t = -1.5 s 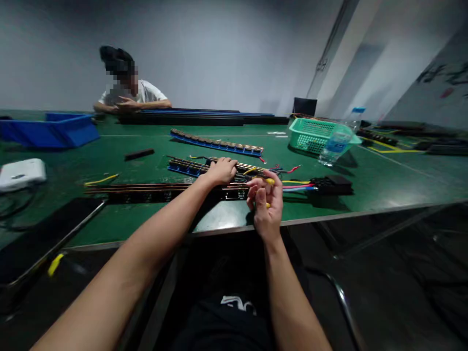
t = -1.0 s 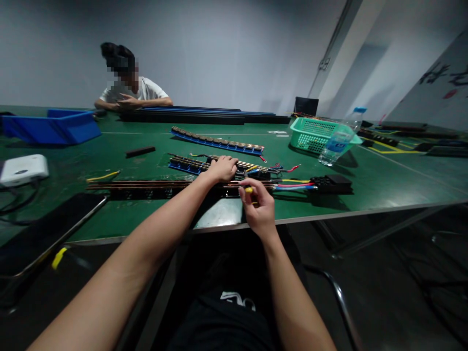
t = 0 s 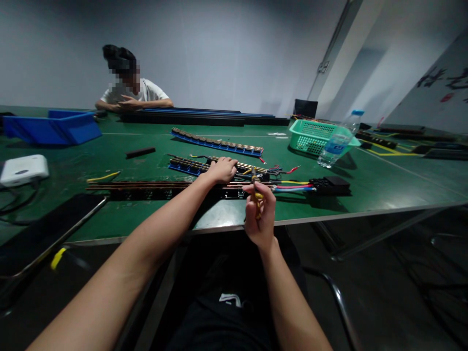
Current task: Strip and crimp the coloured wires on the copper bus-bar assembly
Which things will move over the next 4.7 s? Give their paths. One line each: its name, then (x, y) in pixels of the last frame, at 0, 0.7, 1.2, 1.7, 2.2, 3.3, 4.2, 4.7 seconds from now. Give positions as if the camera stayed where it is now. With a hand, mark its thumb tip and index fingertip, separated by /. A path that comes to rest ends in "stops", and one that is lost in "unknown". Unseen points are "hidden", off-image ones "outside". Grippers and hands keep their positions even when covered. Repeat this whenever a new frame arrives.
yellow-handled pliers: (257, 192) (254, 179) (258, 182) (262, 185) (270, 199) (311, 216) (292, 207) (295, 202)
right hand: (248, 205)/(253, 185) (252, 182)/(251, 174) (257, 184)/(255, 180) (279, 182)/(273, 179) (264, 212)/(287, 194) (314, 234)/(340, 217) (280, 216)/(282, 198) (290, 212)/(293, 193)

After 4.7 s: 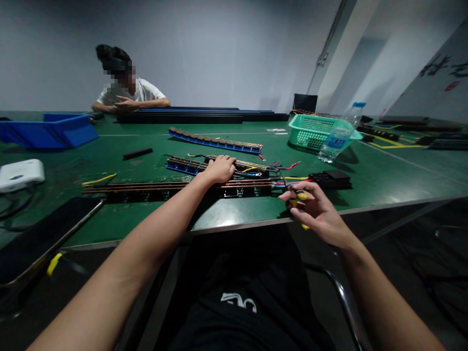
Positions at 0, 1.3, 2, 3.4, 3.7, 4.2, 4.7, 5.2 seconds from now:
yellow-handled pliers: (295, 199) (286, 193) (293, 197) (253, 188) (246, 181) (259, 182) (258, 175) (249, 181)
black connector block with coloured wires: (331, 180) (339, 168) (334, 175) (330, 181) stops
right hand: (290, 209)/(293, 190) (266, 206)/(279, 213) (288, 184)/(292, 201) (263, 181)/(256, 181) (247, 186)/(244, 192) (262, 174)/(258, 178) (275, 159)/(262, 163) (244, 190)/(240, 192)

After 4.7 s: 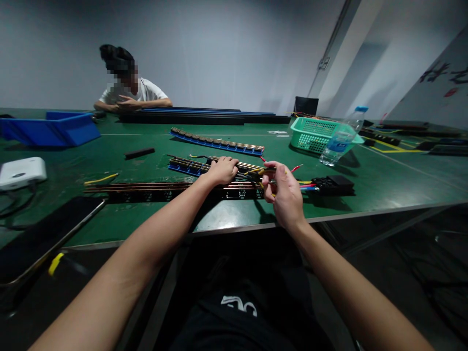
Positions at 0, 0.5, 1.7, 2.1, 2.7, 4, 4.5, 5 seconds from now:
yellow-handled pliers: (262, 177) (252, 183) (288, 182) (299, 181) (320, 208) (326, 209) (304, 181) (291, 184)
right hand: (279, 162)/(265, 166) (246, 192)/(243, 194) (289, 180)/(282, 181) (303, 183)/(297, 173) (352, 211)/(335, 192) (307, 231)/(322, 208) (303, 182)/(310, 168) (277, 183)/(281, 185)

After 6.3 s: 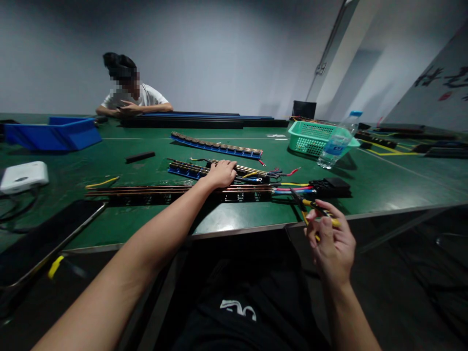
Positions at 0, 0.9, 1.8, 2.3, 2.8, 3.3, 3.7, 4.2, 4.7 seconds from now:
yellow-handled pliers: (308, 209) (294, 210) (265, 195) (252, 189) (260, 187) (259, 179) (258, 178) (245, 188) (308, 182)
right hand: (319, 215)/(316, 202) (284, 222)/(284, 214) (278, 205)/(268, 195) (249, 191)/(245, 190) (268, 189)/(260, 185) (271, 171)/(262, 173) (271, 165)/(261, 170) (235, 202)/(232, 200) (333, 172)/(321, 170)

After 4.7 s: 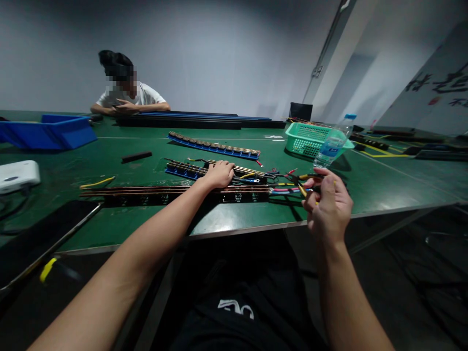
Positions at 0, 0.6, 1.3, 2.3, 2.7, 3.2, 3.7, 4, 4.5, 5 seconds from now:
yellow-handled pliers: (305, 182) (278, 190) (311, 206) (298, 208) (300, 207) (300, 216) (263, 195) (253, 188) (253, 191) (258, 183)
black connector block with coloured wires: (333, 183) (333, 183) (333, 183) (327, 184) (322, 194) (330, 193) stops
right hand: (329, 173)/(317, 171) (271, 190)/(270, 189) (317, 218)/(326, 195) (291, 205)/(288, 201) (333, 202)/(310, 205) (290, 231)/(298, 212) (281, 206)/(272, 194) (259, 189)/(252, 185) (265, 196)/(258, 190) (273, 182)/(264, 177)

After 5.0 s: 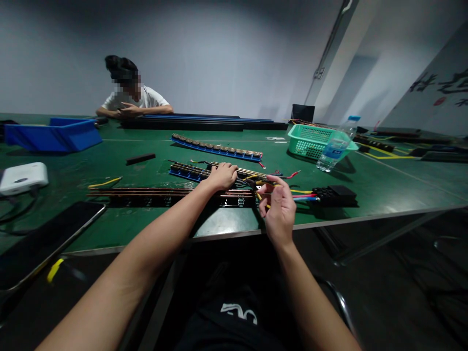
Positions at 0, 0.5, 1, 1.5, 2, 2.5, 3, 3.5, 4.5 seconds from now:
yellow-handled pliers: (261, 185) (248, 191) (264, 187) (322, 217) (300, 211) (289, 213) (305, 208) (310, 201) (293, 189)
right hand: (277, 184)/(268, 179) (241, 201)/(236, 200) (276, 192)/(270, 183) (350, 232)/(348, 208) (292, 218)/(293, 204) (276, 226)/(278, 218) (319, 203)/(312, 205) (315, 208)/(311, 198) (284, 182)/(285, 184)

